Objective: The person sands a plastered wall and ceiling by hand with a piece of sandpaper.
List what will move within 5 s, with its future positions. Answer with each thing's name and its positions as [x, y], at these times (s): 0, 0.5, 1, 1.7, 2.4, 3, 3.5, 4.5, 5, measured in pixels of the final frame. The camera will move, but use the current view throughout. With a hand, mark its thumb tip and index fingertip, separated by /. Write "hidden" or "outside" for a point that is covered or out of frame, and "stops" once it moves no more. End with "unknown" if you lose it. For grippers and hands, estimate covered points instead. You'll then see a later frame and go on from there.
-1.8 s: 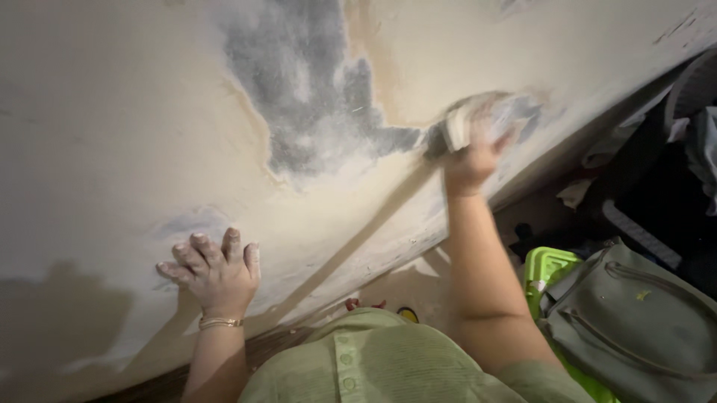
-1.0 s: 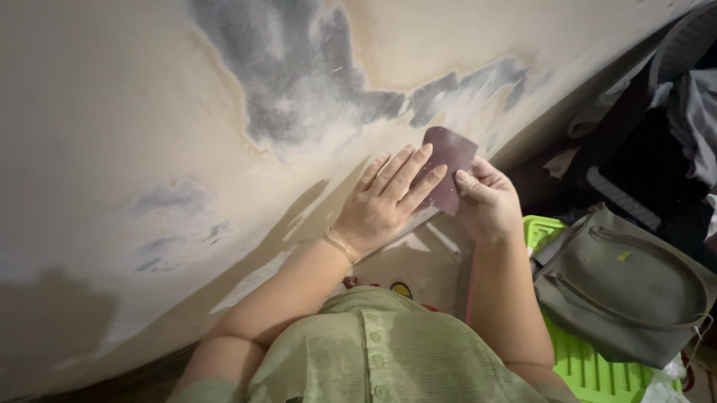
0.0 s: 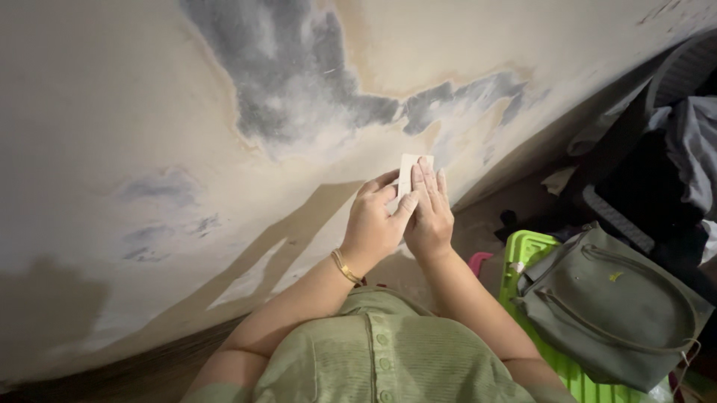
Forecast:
maroon sandpaper with white backing: [416, 177] [414, 96] [449, 81] [470, 67] [451, 82] [543, 54] [545, 47] [508, 64] [518, 60]
left hand: [415, 195]/[412, 184] [329, 166]/[299, 129] [307, 155]/[294, 124] [306, 154]/[296, 124] [305, 156]/[295, 123] [305, 158]/[296, 125] [299, 158]/[290, 124] [294, 157]/[284, 124] [289, 159]/[276, 125]
right hand: [408, 192]/[417, 169] [430, 113]/[428, 86] [443, 88]/[453, 71] [452, 90]/[464, 68] [458, 86]/[452, 70] [510, 76]/[513, 61] [515, 62]/[519, 43] [493, 87]/[499, 65] [493, 81]/[507, 61]

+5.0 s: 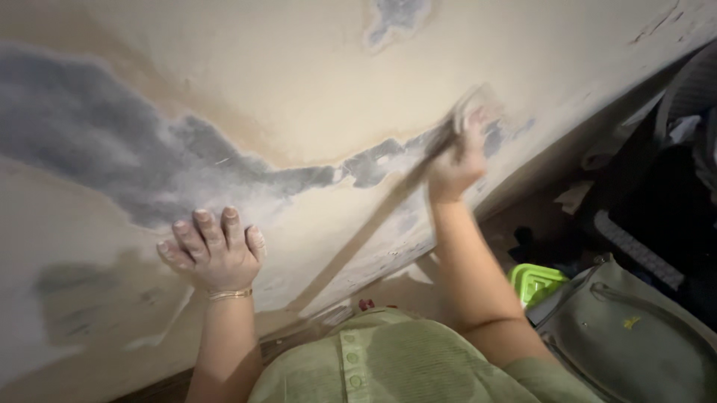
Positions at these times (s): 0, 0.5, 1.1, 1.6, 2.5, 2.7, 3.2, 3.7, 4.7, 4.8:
maroon sandpaper with white backing: [473, 111] [466, 105] [354, 162] [374, 153] [402, 149] [426, 143] [450, 128] [485, 159] [452, 181] [428, 165]
left hand: [249, 231]/[227, 207] [245, 232]/[221, 206] [250, 228]/[225, 203] [249, 228]/[223, 204] [254, 234]/[231, 210] [254, 232]/[231, 208] [250, 239]/[226, 212] [247, 246]/[228, 219] [272, 242]/[265, 220] [270, 242]/[264, 221]
right hand: [451, 131]/[462, 112] [451, 127]/[457, 108] [390, 163]/[385, 145] [407, 156]/[406, 138] [413, 160]/[410, 143] [434, 147]/[439, 129] [450, 137]/[454, 122] [501, 170]/[496, 160] [440, 182]/[446, 170] [419, 186]/[426, 171]

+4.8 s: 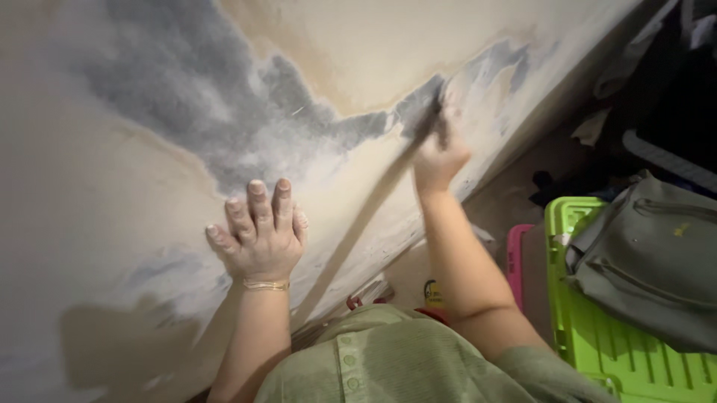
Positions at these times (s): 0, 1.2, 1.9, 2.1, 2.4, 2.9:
maroon sandpaper with white backing: [448, 98] [427, 147] [416, 174] [427, 190] [407, 192] [425, 194]
left hand: [290, 210]/[280, 184] [296, 224]/[289, 192] [279, 271]/[269, 242] [276, 272]/[267, 246] [279, 263]/[271, 238] [279, 259]/[273, 236]
right hand: [442, 126]/[447, 106] [422, 167]/[423, 146] [405, 193]/[413, 179] [423, 193]/[427, 182] [410, 204]/[412, 194] [420, 207]/[426, 196]

